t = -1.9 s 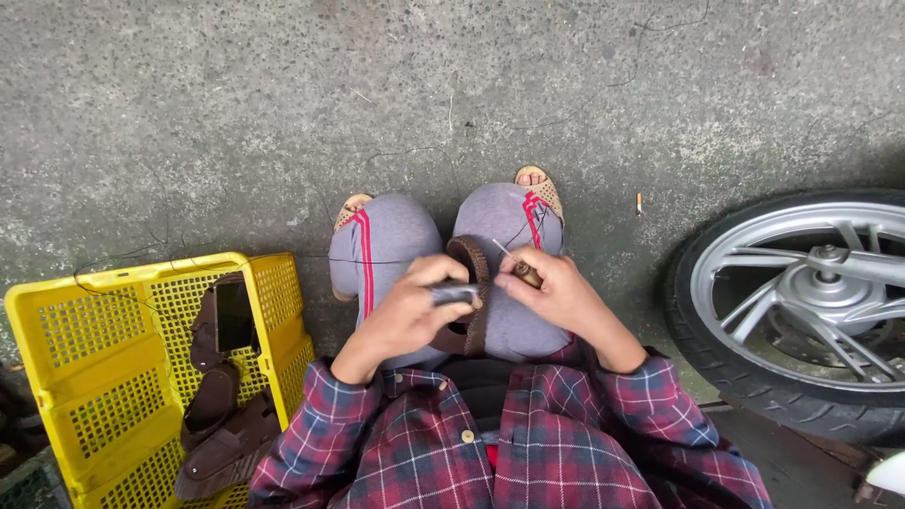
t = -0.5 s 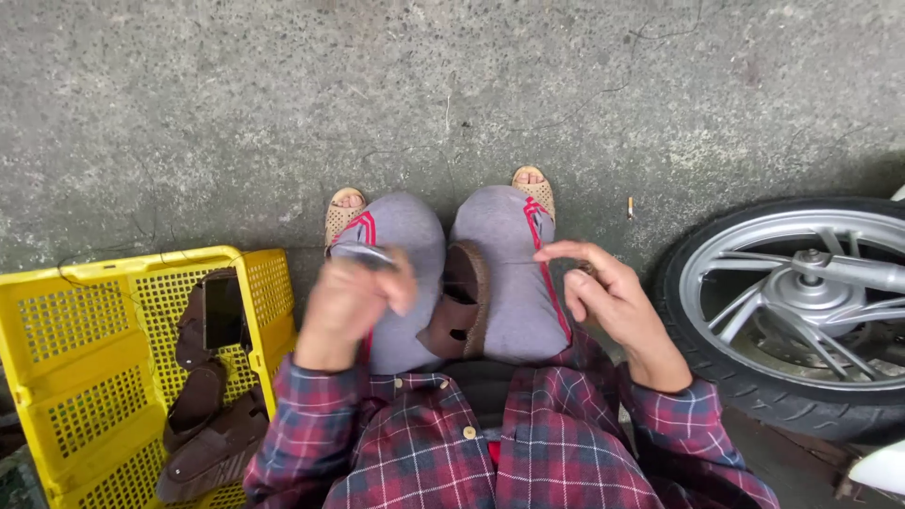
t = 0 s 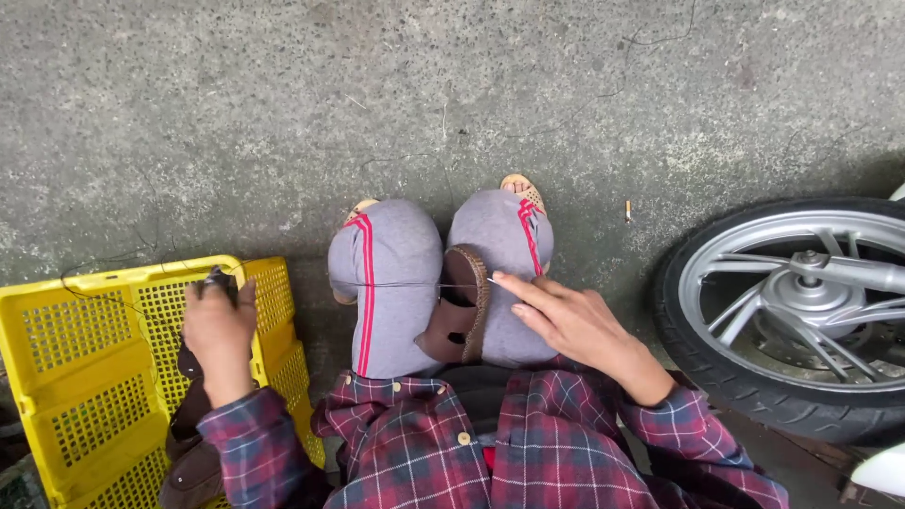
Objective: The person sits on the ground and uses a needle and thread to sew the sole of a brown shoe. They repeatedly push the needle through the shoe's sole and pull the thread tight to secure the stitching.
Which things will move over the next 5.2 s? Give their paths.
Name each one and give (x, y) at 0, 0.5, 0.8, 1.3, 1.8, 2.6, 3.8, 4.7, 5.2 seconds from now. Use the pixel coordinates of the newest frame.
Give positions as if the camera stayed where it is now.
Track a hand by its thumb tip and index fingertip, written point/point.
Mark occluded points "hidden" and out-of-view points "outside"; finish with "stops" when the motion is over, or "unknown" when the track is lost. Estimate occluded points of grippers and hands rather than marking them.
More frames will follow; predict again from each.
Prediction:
wooden-handled sewing awl: (512, 287) (520, 286) (525, 285) (533, 284) (525, 280) (520, 277) (532, 279) (539, 293) (519, 311)
spool of black thread: (216, 284) (447, 245) (449, 243) (453, 242) (454, 239) (439, 264) (441, 254) (452, 281) (456, 284)
left hand: (246, 275)/(234, 288) (465, 267)/(463, 249) (473, 267)/(463, 252) (477, 265)/(441, 264) (476, 263)/(439, 259) (464, 275)/(450, 273) (483, 291)/(484, 287) (464, 295)/(459, 290) (480, 290)/(473, 313)
right hand: (519, 306)/(498, 274) (516, 301)/(487, 274) (514, 302)/(483, 274) (533, 302)/(491, 275) (528, 299)/(486, 274) (509, 292)/(487, 277) (527, 296)/(494, 277) (512, 304)/(507, 281) (493, 308)/(490, 302)

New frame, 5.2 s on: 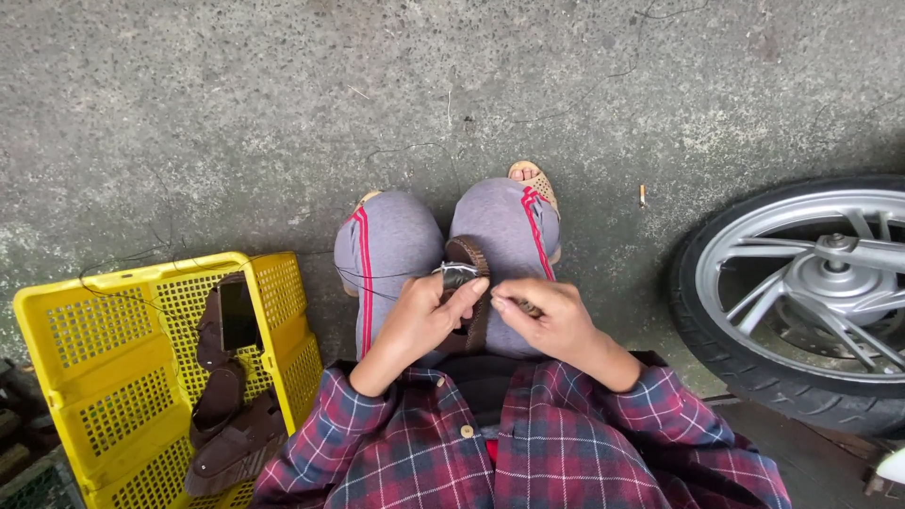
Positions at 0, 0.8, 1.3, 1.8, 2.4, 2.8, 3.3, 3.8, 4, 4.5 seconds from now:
wooden-handled sewing awl: (522, 304) (508, 301) (827, 170) (520, 279) (524, 270) (521, 268) (588, 267) (552, 268) (521, 275) (554, 256)
spool of black thread: (457, 277) (438, 268) (431, 264) (451, 284) (425, 162) (419, 145) (310, 234) (184, 282) (257, 251) (432, 240)
left hand: (481, 283)/(475, 307) (466, 284)/(466, 298) (459, 282)/(454, 249) (462, 299)/(439, 306) (431, 158)/(450, 190) (429, 136)/(450, 160) (320, 254)/(368, 262) (208, 277)/(201, 288) (288, 250)/(268, 246) (465, 278)/(458, 239)
right hand: (496, 301)/(492, 294) (508, 311)/(494, 296) (865, 114)/(856, 106) (500, 281)/(496, 266) (492, 283)/(490, 282) (489, 282)/(490, 280) (551, 274)/(540, 254) (547, 280)/(530, 238) (527, 295)/(501, 263) (538, 267)/(522, 220)

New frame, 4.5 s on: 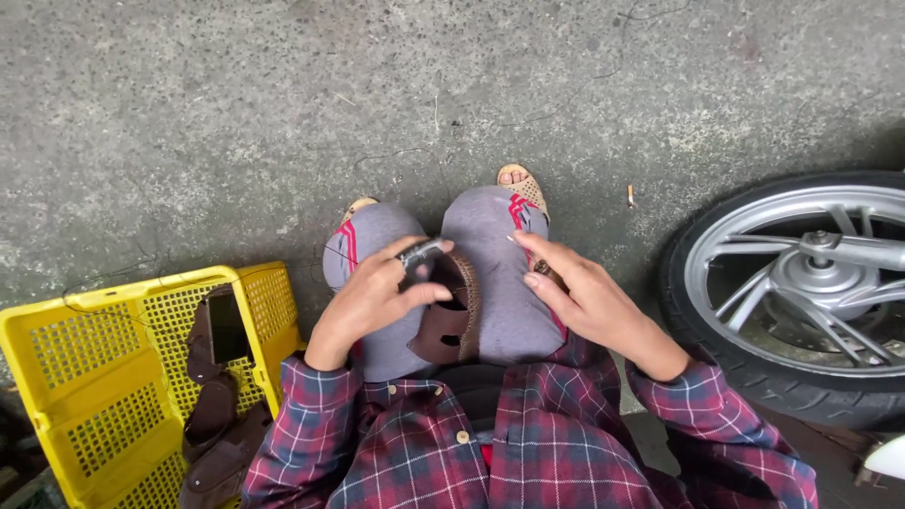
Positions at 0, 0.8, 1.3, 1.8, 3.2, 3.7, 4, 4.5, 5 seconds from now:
wooden-handled sewing awl: (542, 267) hidden hidden (524, 279) (512, 270) (514, 281) (511, 280) (526, 274) (588, 278)
spool of black thread: (420, 254) (341, 228) (439, 251) (443, 248) (430, 262) (421, 292) (425, 268) (419, 247) (440, 238)
left hand: (454, 293)/(446, 253) (370, 232)/(364, 225) (460, 270)/(445, 266) (463, 269)/(430, 271) (449, 278)/(434, 279) (455, 307)/(461, 305) (456, 290)/(457, 285) (465, 280)/(464, 264) (469, 265)/(469, 258)
right hand: (527, 279)/(509, 232) (509, 303)/(477, 275) (509, 299)/(479, 278) (521, 297)/(482, 276) (500, 291)/(479, 276) (514, 294)/(485, 279) (519, 294)/(482, 278) (526, 292)/(486, 276) (583, 292)/(527, 268)

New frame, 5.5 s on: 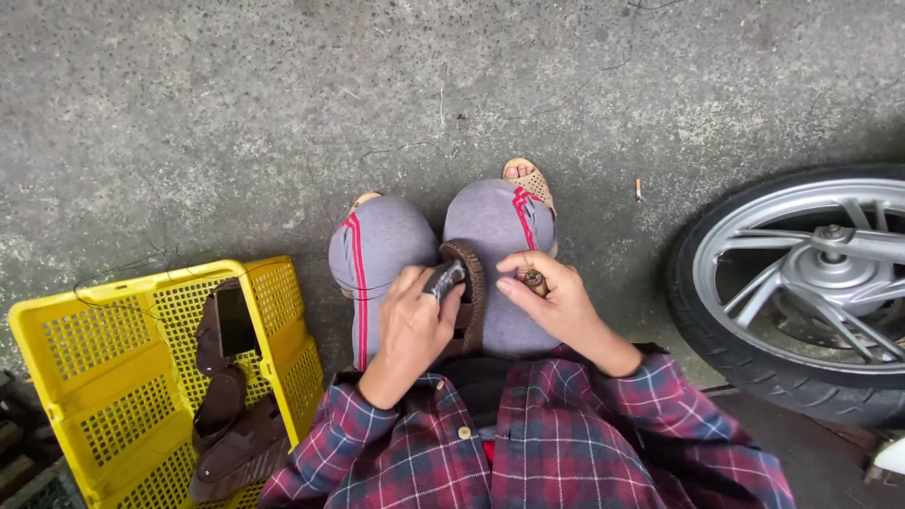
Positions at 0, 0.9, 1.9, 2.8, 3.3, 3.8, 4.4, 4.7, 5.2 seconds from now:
brown sandal: (464, 300) (464, 300) (464, 300) (464, 300) (464, 300) (446, 323) (461, 302) (456, 313) (462, 319)
wooden-handled sewing awl: (534, 280) (514, 303) hidden (511, 267) (505, 264) (469, 275) (530, 286) (509, 285) (489, 300)
spool of black thread: (444, 279) (436, 269) (412, 267) (397, 253) (408, 152) (356, 211) (341, 338) (264, 373) (227, 369)
left hand: (461, 285)/(454, 278) (457, 285)/(464, 295) (440, 274)/(446, 271) (399, 258)/(429, 269) (404, 142)/(424, 176) (354, 208)/(386, 230) (370, 345)/(337, 361) (307, 377)/(272, 391) (273, 372)/(242, 395)
right hand: (503, 287)/(500, 269) (503, 313)/(493, 291) (635, 204)/(622, 186) (488, 274)/(486, 272) (481, 274)/(482, 272) (450, 295)/(437, 257) (512, 291)/(509, 256) (498, 299)/(488, 262) (477, 317)/(470, 277)

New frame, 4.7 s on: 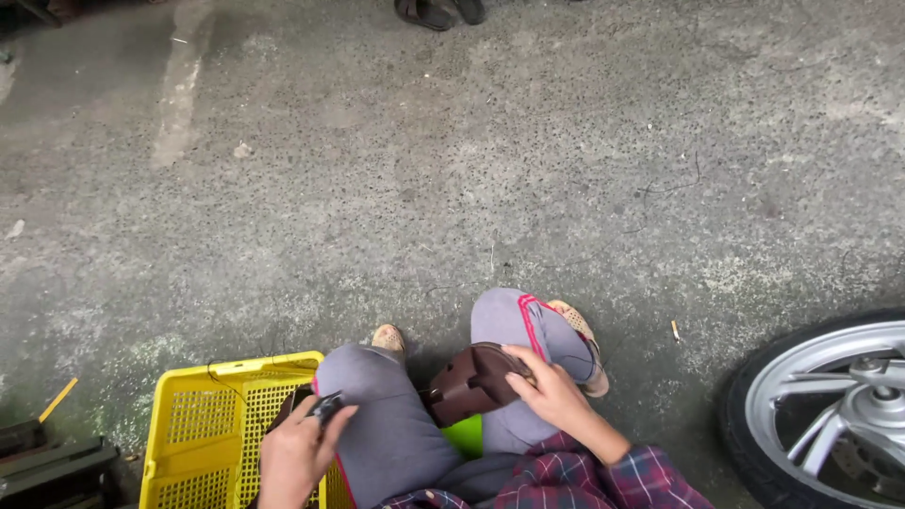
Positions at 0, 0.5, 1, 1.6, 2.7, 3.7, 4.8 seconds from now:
brown sandal: (474, 383) (478, 390) (460, 385) (460, 367) (460, 367) (468, 370) (468, 372)
wooden-handled sewing awl: (520, 369) (505, 384) (494, 386) (508, 374) (538, 382) hidden hidden
spool of black thread: (325, 407) (300, 406) (254, 480) (388, 402) (298, 382) (477, 369) (474, 353)
left hand: (353, 416)/(327, 426) (330, 414)/(303, 434) (275, 484)/(256, 500) (400, 411)/(398, 391) (289, 381)/(291, 383) (485, 379)/(489, 369) (485, 368)/(491, 357)
right hand: (510, 379)/(504, 350) (494, 397)/(491, 363) (484, 397)/(479, 368) (487, 386)/(475, 353) (516, 387)/(515, 361) (519, 401)/(501, 371) (522, 396)/(492, 372)

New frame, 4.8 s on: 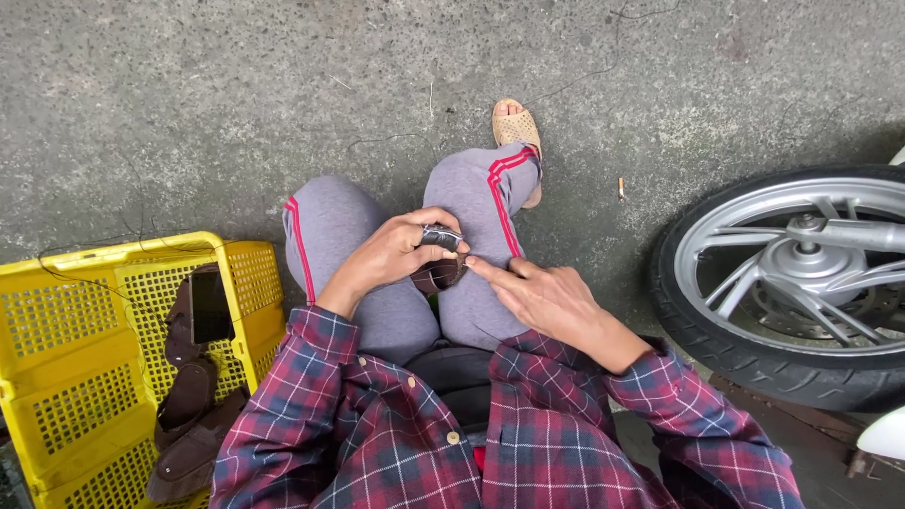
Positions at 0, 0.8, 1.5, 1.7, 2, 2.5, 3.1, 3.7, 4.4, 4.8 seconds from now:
wooden-handled sewing awl: hidden (509, 279) (501, 272) (495, 270) (497, 269) (500, 270) (499, 270) (500, 272) (553, 291) (514, 282)
spool of black thread: (441, 238) (442, 232) (441, 228) (441, 229) (434, 269) (432, 293) (426, 295) (421, 258) (422, 237) (438, 276)
left hand: (457, 256)/(464, 241) (462, 253)/(464, 239) (461, 253)/(463, 243) (460, 254)/(463, 242) (450, 281)/(430, 287) (446, 309)/(434, 315) (452, 309)/(454, 304) (456, 284)/(453, 286) (448, 257)/(445, 248) (449, 278)/(444, 280)
right hand: (502, 286)/(466, 261) (517, 289)/(473, 263) (501, 285)/(464, 264) (496, 283)/(463, 263) (495, 281)/(466, 267) (496, 279)/(467, 267) (495, 280)/(467, 267) (496, 280)/(465, 265) (545, 304)/(516, 274) (490, 290)/(487, 270)

